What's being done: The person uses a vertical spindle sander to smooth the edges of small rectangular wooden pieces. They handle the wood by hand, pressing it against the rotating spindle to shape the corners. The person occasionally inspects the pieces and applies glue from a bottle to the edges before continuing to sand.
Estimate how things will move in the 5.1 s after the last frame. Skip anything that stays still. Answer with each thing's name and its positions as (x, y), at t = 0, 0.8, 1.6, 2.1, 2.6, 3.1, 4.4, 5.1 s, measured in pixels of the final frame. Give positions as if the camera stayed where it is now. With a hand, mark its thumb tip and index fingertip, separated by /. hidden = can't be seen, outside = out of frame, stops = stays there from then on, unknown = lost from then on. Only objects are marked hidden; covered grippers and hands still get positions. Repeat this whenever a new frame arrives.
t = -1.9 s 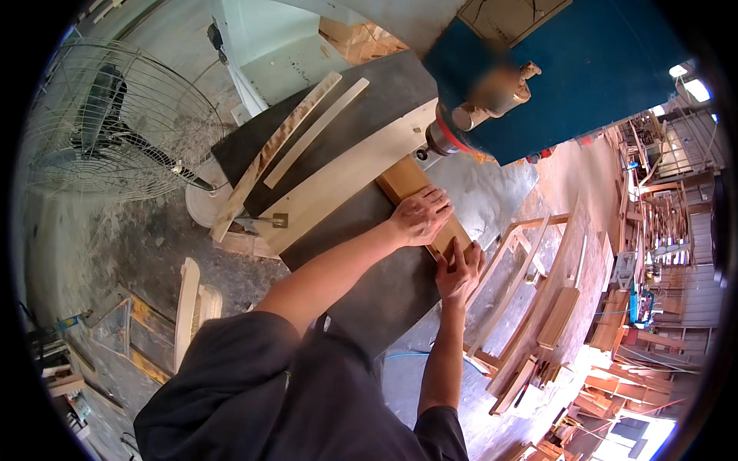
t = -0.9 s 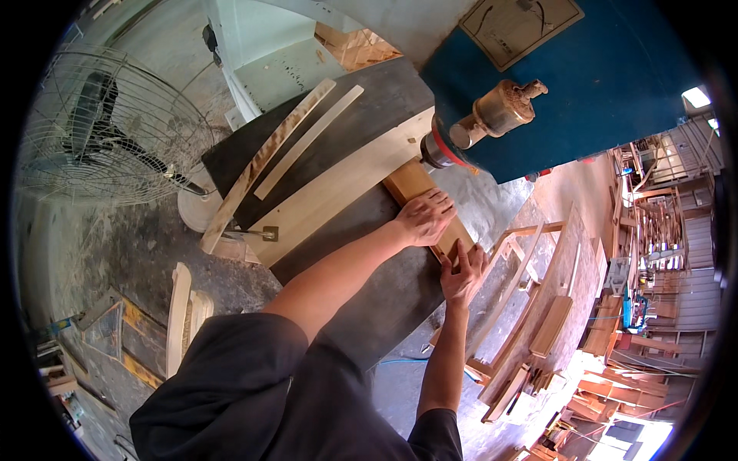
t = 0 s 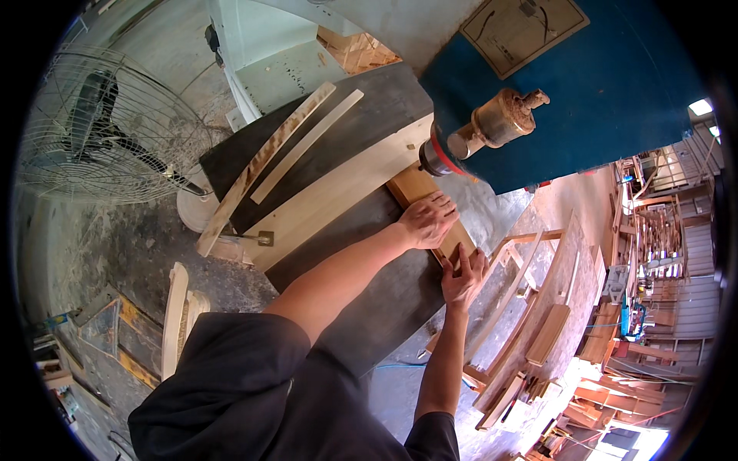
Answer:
rectangular wooden piece with slot and tenons: (437, 214) (443, 212) (448, 208) (449, 206) (451, 205) (451, 205) (452, 204) (459, 204)
left hand: (448, 224)/(453, 217) (454, 218)/(457, 213) (459, 213)/(463, 207) (462, 211)/(465, 204) (462, 211)/(468, 203) (463, 209)/(470, 201) (466, 210)/(467, 202) (472, 210)/(472, 203)
right hand: (446, 262)/(461, 244) (452, 257)/(467, 240) (458, 251)/(471, 234) (460, 248)/(474, 231) (460, 247)/(475, 231) (461, 246)/(475, 230) (463, 245)/(477, 228) (465, 243)/(481, 227)

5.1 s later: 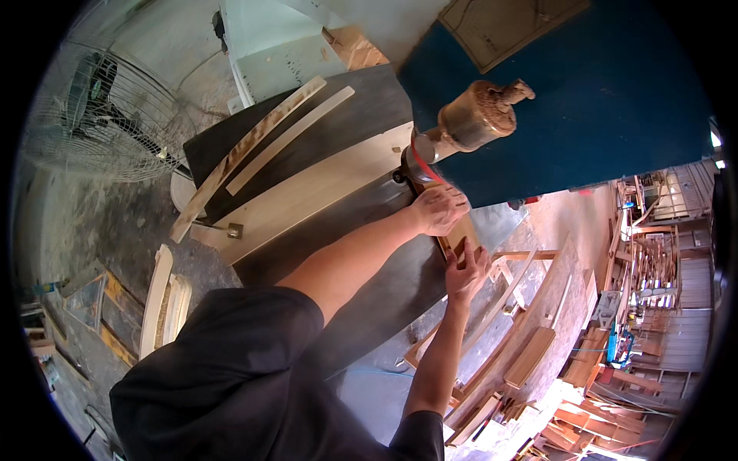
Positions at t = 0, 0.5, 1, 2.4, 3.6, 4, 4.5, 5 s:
rectangular wooden piece with slot and tenons: (445, 213) (387, 277) (367, 266) (407, 232) (417, 225) (419, 226) stops
left hand: (458, 221)/(460, 214) (415, 312)/(428, 292) (376, 306)/(395, 291) (422, 249)/(430, 237) (430, 241)/(436, 229) (432, 240)/(437, 229) stops
right hand: (449, 255)/(467, 239) (403, 342)/(414, 332) (378, 323)/(399, 303) (413, 284)/(434, 266) (424, 276)/(444, 259) (426, 275)/(446, 257) stops

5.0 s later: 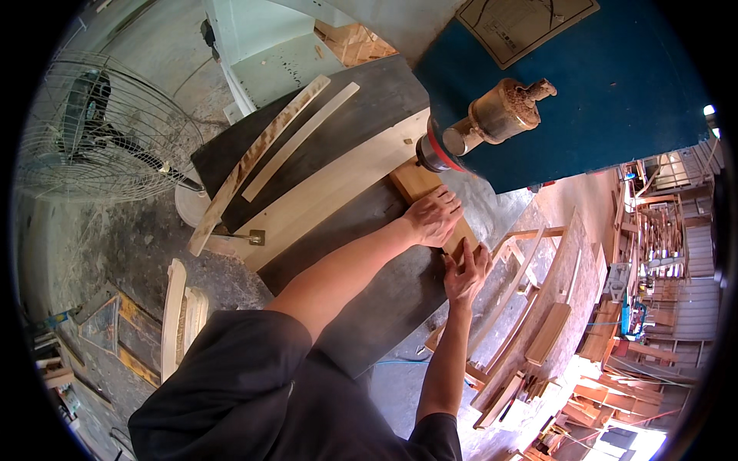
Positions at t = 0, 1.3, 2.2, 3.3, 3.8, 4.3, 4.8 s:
rectangular wooden piece with slot and tenons: (438, 211) (443, 207) (447, 205) (451, 203) stops
left hand: (453, 225)/(455, 213) (456, 218)/(461, 209) (460, 215)/(465, 204) (463, 214)/(467, 202) stops
right hand: (448, 259)/(466, 239) (453, 253)/(471, 234) (456, 249)/(474, 232) (461, 246)/(477, 229) stops

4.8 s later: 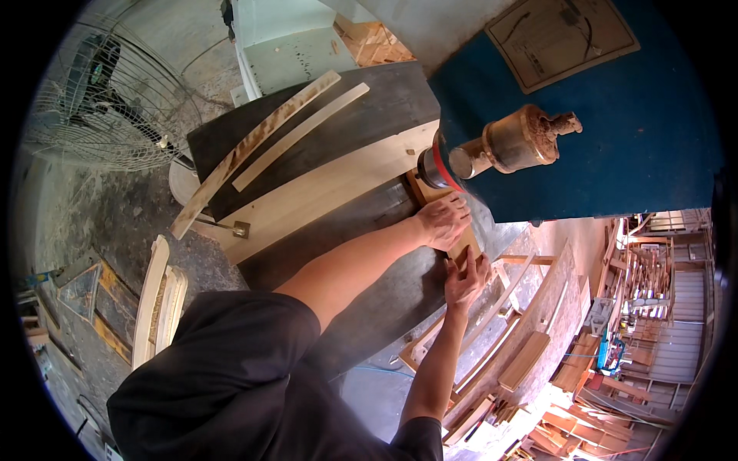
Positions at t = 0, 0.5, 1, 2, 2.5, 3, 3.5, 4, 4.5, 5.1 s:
rectangular wooden piece with slot and tenons: (447, 217) (449, 216) (452, 217) (379, 356) (428, 387) (450, 399) (463, 399) (471, 395) (461, 395) (444, 429)
left hand: (461, 232)/(463, 220) (460, 233)/(463, 220) (462, 233)/(462, 224) (388, 336)/(396, 292) (463, 368)/(465, 339) (484, 372)/(485, 349) (497, 382)/(502, 356) (498, 397)/(512, 365) (495, 383)/(498, 360) (491, 416)/(482, 409)
right hand: (452, 262)/(470, 248) (452, 262)/(470, 247) (454, 260)/(473, 246) (353, 396)/(378, 370) (391, 418)/(409, 392) (430, 430)/(428, 402) (437, 430)/(438, 399) (421, 418)/(450, 402) (411, 422)/(437, 408) (407, 440)/(416, 435)

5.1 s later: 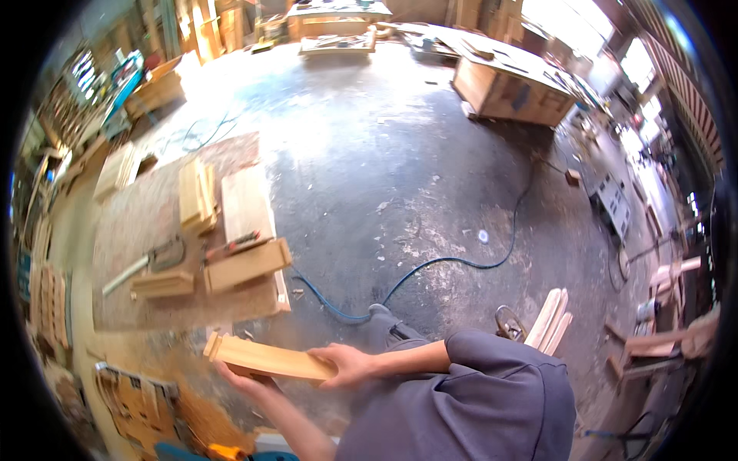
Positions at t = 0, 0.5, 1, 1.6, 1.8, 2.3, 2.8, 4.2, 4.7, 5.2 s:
rectangular wooden piece with slot and tenons: (274, 361) (358, 215) (448, 127) (507, 90) (517, 88) (535, 75) (541, 63) (547, 61) (555, 63) (555, 66)
left hand: (213, 363)/(220, 344) (311, 188)/(321, 181) (430, 97)/(437, 103) (499, 70)/(506, 79) (510, 69)/(515, 78) (530, 61)/(534, 69) (533, 52)/(539, 60) (539, 55)/(546, 59) (553, 60)/(556, 62) (555, 63)/(558, 64)
right hand: (323, 387)/(309, 350) (390, 253)/(385, 227) (455, 160)/(463, 148) (505, 107)/(515, 106) (515, 102)/(522, 103) (536, 89)/(541, 88) (546, 79)/(550, 78) (556, 60)/(555, 58) stops

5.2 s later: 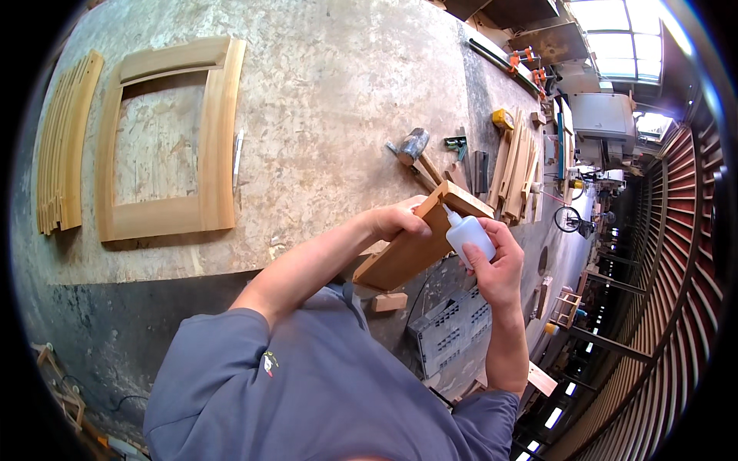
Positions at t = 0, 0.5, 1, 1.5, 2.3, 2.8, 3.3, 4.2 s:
rectangular wooden piece with slot and tenons: (417, 242) (414, 247) (412, 247) (402, 247) (310, 245) (260, 293) (162, 412) (135, 458)
small white glue bottle: (469, 239) (469, 242) (467, 242) (457, 242) (440, 154) (447, 161) hidden hidden
left hand: (426, 232)/(457, 217) (423, 238)/(456, 217) (423, 240)/(454, 221) (417, 240)/(445, 221) (269, 233)/(279, 183) (221, 315)/(214, 238) (164, 439)/(134, 410) (170, 456)/(168, 452)
right hand: (464, 243)/(471, 222) (464, 245)/(469, 223) (464, 246)/(466, 225) (454, 242)/(456, 223) (435, 154)/(439, 151) (444, 168)/(451, 157) (205, 391)/(161, 393) (138, 452)/(120, 447)

